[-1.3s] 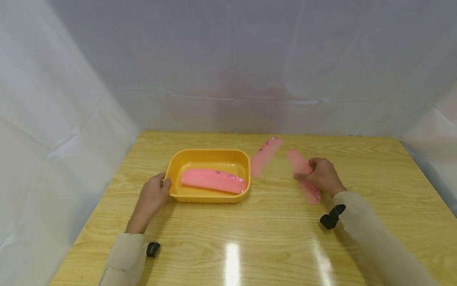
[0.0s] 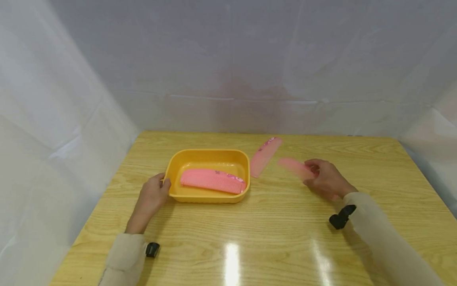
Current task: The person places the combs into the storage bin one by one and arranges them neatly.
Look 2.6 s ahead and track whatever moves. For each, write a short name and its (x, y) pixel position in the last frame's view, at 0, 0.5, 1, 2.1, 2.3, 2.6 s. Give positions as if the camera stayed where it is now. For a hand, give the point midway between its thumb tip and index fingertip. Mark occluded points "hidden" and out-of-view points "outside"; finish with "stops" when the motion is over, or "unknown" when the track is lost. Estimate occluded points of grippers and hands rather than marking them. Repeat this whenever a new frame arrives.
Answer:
pink plastic comb: (305, 173) (303, 173) (303, 173) (301, 173) (300, 170) (298, 165)

